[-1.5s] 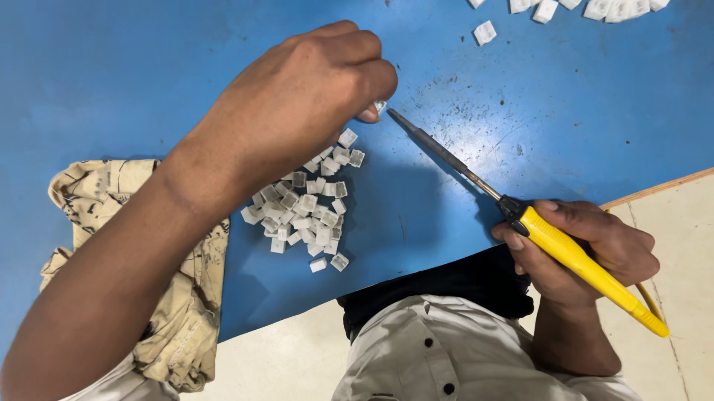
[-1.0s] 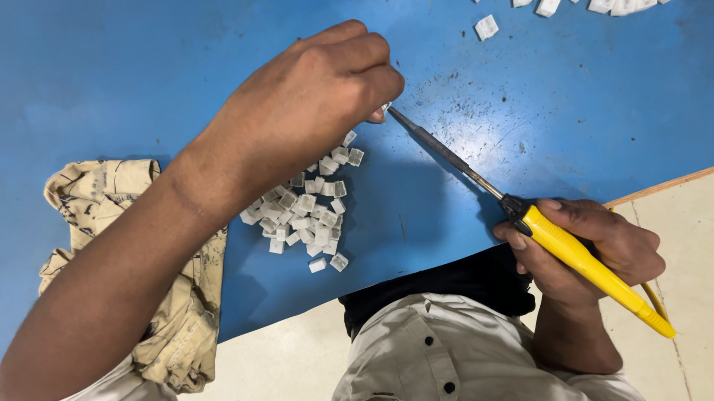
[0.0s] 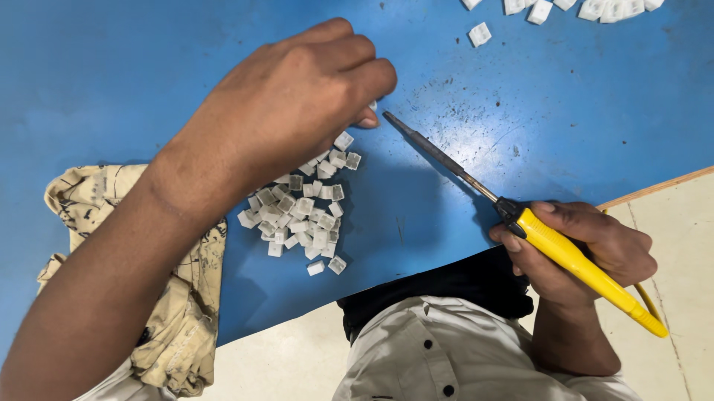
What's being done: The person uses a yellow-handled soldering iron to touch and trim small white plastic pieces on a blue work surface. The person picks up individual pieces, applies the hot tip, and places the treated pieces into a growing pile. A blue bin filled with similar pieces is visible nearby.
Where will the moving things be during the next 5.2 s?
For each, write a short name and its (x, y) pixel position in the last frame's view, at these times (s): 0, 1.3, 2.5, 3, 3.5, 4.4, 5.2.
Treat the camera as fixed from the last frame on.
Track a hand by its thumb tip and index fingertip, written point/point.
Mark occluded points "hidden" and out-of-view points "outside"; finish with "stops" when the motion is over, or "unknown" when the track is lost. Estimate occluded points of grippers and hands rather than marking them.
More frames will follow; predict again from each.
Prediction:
small white plastic piece: (344, 140) (344, 140) (373, 108) (383, 108) (382, 109) (382, 111) (468, 13)
left hand: (366, 124)/(367, 94) (365, 109)/(359, 84) (359, 104)/(362, 96) (360, 106)/(367, 103) (363, 114)/(391, 92) (362, 109)/(367, 102) (369, 141)/(371, 79)

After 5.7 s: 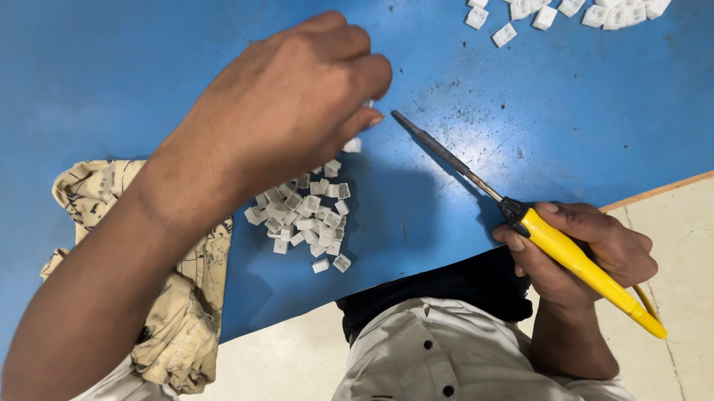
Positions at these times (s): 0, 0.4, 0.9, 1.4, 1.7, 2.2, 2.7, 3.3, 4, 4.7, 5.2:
small white plastic piece: (370, 104) (366, 101) (382, 108) (386, 113) (389, 106) (383, 109) (378, 111) (411, 69) (459, 7) stops
small white plastic piece: (353, 145) (353, 145) (353, 145) (353, 145) (353, 145) (353, 145) (353, 145) (353, 145) (353, 145) (370, 108) (376, 106)
left hand: (377, 120)/(362, 101) (370, 115)/(367, 83) (370, 109)/(375, 98) (374, 113)/(380, 103) (375, 109)/(375, 101) (373, 115)/(400, 95) (363, 109)/(367, 99) (366, 109)/(369, 103) (376, 169)/(365, 119) (359, 112)/(356, 102) (360, 109)/(364, 98)

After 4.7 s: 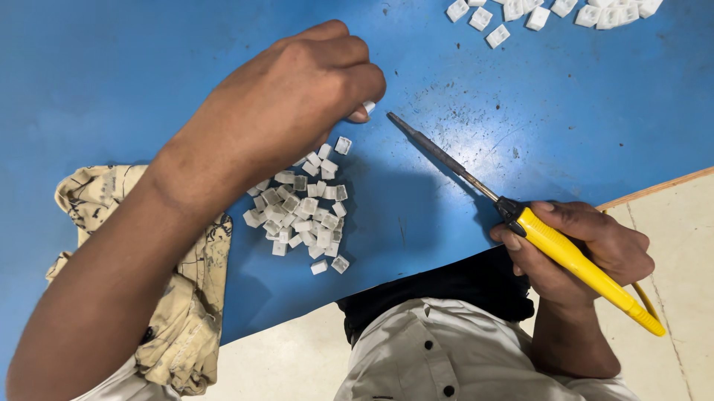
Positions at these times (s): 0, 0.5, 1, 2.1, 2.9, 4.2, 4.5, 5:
small white plastic piece: (343, 146) (343, 146) (343, 146) (343, 146) (343, 146) (343, 137) (371, 109) (372, 109)
left hand: (357, 111)/(354, 102) (358, 108)/(362, 97) (361, 104)/(374, 96) (368, 114)/(374, 92) (374, 109)/(378, 99) (346, 151)/(332, 125) (375, 128)/(354, 106) (358, 128)/(360, 93)

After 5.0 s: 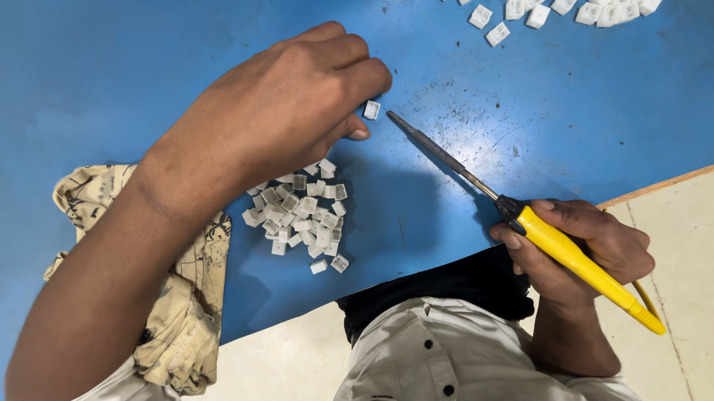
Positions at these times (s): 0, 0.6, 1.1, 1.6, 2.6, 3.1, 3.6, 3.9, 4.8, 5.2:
small white plastic piece: (371, 110) (380, 112) (384, 109) (383, 111) (380, 115) (383, 94) (449, 13) stops
left hand: (358, 129)/(360, 94) (366, 112)/(369, 104) (370, 107)/(378, 95) (368, 109)/(397, 89) (358, 109)/(374, 96) (365, 129)/(359, 110) (353, 123)/(348, 129) (381, 107)/(371, 98) (367, 103)/(367, 97) (355, 97)/(360, 89)

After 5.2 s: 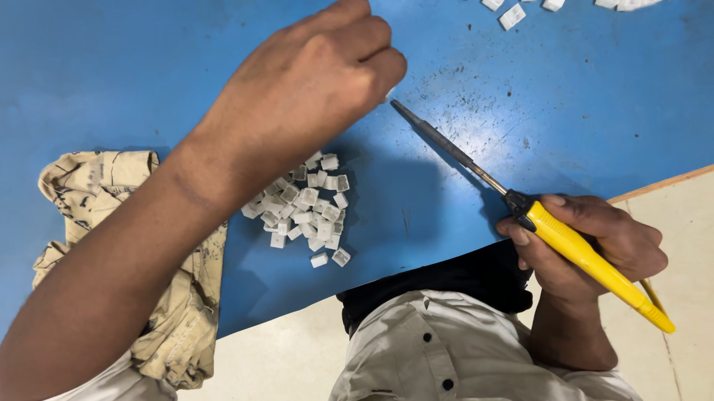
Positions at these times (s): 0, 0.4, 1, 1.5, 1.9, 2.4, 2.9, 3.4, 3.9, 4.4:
small white plastic piece: (390, 92) (385, 96) (378, 100) (388, 109) (407, 86) (438, 50) (471, 25) stops
small white plastic piece: hidden hidden hidden hidden hidden hidden hidden (384, 98) (387, 111) (393, 111)
left hand: (361, 90)/(367, 82) (367, 91)/(398, 75) (366, 97)/(365, 92) (365, 106)/(371, 99) (366, 97)/(376, 90) (372, 125)/(405, 61) (376, 129)/(374, 122) (378, 97)/(376, 89) (372, 109)/(375, 101) (371, 99)/(378, 97)

